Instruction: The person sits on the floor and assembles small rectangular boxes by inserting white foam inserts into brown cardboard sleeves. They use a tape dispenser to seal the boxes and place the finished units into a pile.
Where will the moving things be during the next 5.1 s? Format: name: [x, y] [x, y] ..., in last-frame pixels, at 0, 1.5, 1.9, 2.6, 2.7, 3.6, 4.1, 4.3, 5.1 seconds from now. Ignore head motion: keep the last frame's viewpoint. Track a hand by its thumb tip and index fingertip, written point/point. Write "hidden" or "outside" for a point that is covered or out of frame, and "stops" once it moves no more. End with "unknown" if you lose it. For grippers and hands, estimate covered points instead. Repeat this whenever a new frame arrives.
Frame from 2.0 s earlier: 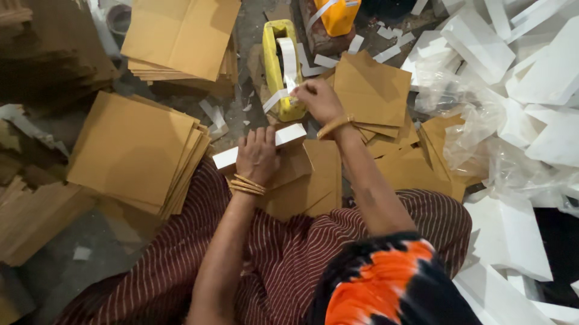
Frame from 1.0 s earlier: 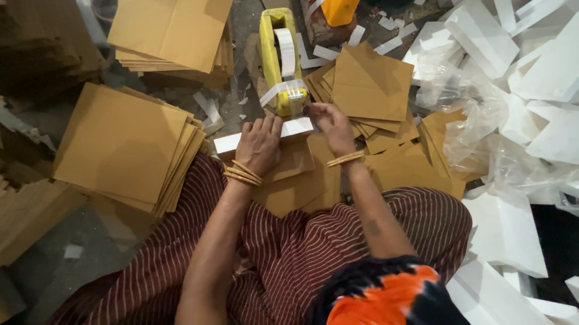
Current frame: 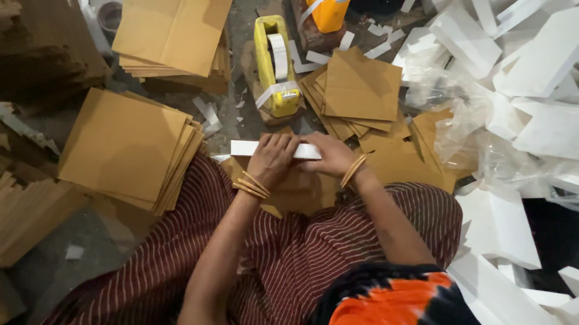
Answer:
brown cardboard box with foam insert: [282, 162] [321, 138] [320, 137] [320, 149] [320, 153] [314, 156] [319, 155] [333, 137] hidden
left hand: [297, 159]/[296, 138] [283, 140]/[280, 123] [291, 137]/[281, 118] [279, 144]/[284, 125] [278, 151]/[285, 132] [291, 158]/[288, 122] [295, 154]/[296, 112] [280, 159]/[242, 120] [276, 182]/[257, 153]
right hand: [309, 161]/[303, 140] [296, 146]/[294, 144] [294, 148]/[294, 148] [293, 122]/[299, 120] [298, 127]/[301, 125] [339, 152]/[330, 130] [351, 148]/[338, 127] [372, 143]/[369, 118] [235, 285]/[215, 259]

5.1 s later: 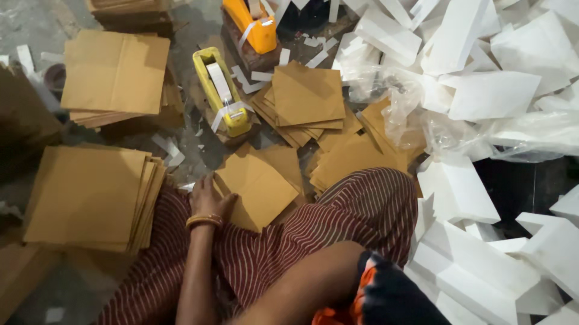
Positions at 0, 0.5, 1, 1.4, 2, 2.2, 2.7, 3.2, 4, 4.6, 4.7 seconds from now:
white foam corner piece: [490, 95] [490, 95] [522, 93] [436, 83] [372, 129] stops
white foam corner piece: [552, 253] [552, 253] [552, 253] [552, 253] [552, 253] [552, 253] [552, 253] outside outside outside outside
white foam corner piece: hidden hidden hidden hidden hidden hidden [487, 281] [511, 315] [496, 110] [447, 99] [447, 99]
crumpled clear plastic wrap: [403, 107] [403, 107] [403, 107] [352, 68] [343, 64] stops
left hand: [234, 195]/[210, 172] [240, 194]/[209, 165] [242, 193]/[213, 163] [240, 193]/[212, 165] [237, 195]/[213, 170] [238, 192]/[214, 167] [261, 169]/[261, 151] outside/[516, 295] [461, 175]/[468, 121] outside/[468, 295] outside/[467, 314]
right hand: [195, 293]/[171, 275] [428, 93]/[462, 69] [471, 99]/[502, 73] [449, 118]/[468, 89] [525, 86]/[563, 73] [452, 92]/[478, 69] [534, 198]/outside outside [576, 194]/[577, 156] outside outside

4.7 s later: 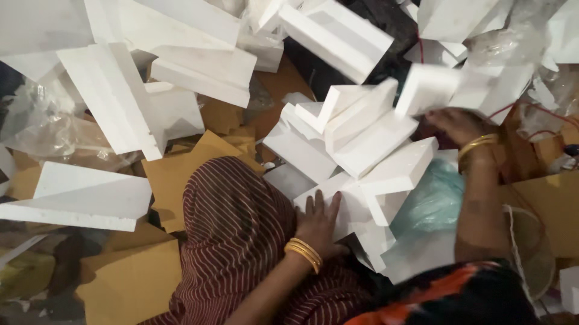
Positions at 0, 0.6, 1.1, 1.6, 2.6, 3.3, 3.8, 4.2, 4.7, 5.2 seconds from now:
white foam corner piece: [83, 196] [83, 196] [83, 196] [83, 196] [83, 196] [83, 196] [84, 317] outside outside outside
white foam corner piece: [299, 147] [299, 147] [299, 147] [299, 147] [299, 147] [226, 57] [84, 54] stops
white foam corner piece: [375, 140] [368, 134] [341, 110] hidden hidden hidden hidden hidden hidden hidden
white foam corner piece: [398, 179] [397, 179] [338, 212] [220, 268] [207, 245] outside stops
white foam corner piece: hidden hidden hidden hidden hidden [347, 33] [389, 21] [397, 10] [383, 4] [269, 1]
white foam corner piece: hidden hidden hidden hidden [117, 152] [117, 152] [117, 152] [117, 152] [117, 152] [133, 145]
left hand: [350, 251]/[338, 190] [338, 176]/[305, 150] [311, 164]/[297, 137] [69, 193]/[57, 158] [177, 267]/[128, 234] [66, 292]/[1, 317] [124, 272]/[40, 292] outside [51, 185]/outside [156, 188]/[159, 155]
right hand: [432, 117]/[430, 116] [397, 125]/[405, 116] [348, 146]/[362, 113] [187, 84]/[192, 13] [150, 92]/[149, 35] [254, 84]/[254, 54] [330, 35]/outside [366, 54]/[391, 22] [372, 40]/[395, 19] unknown

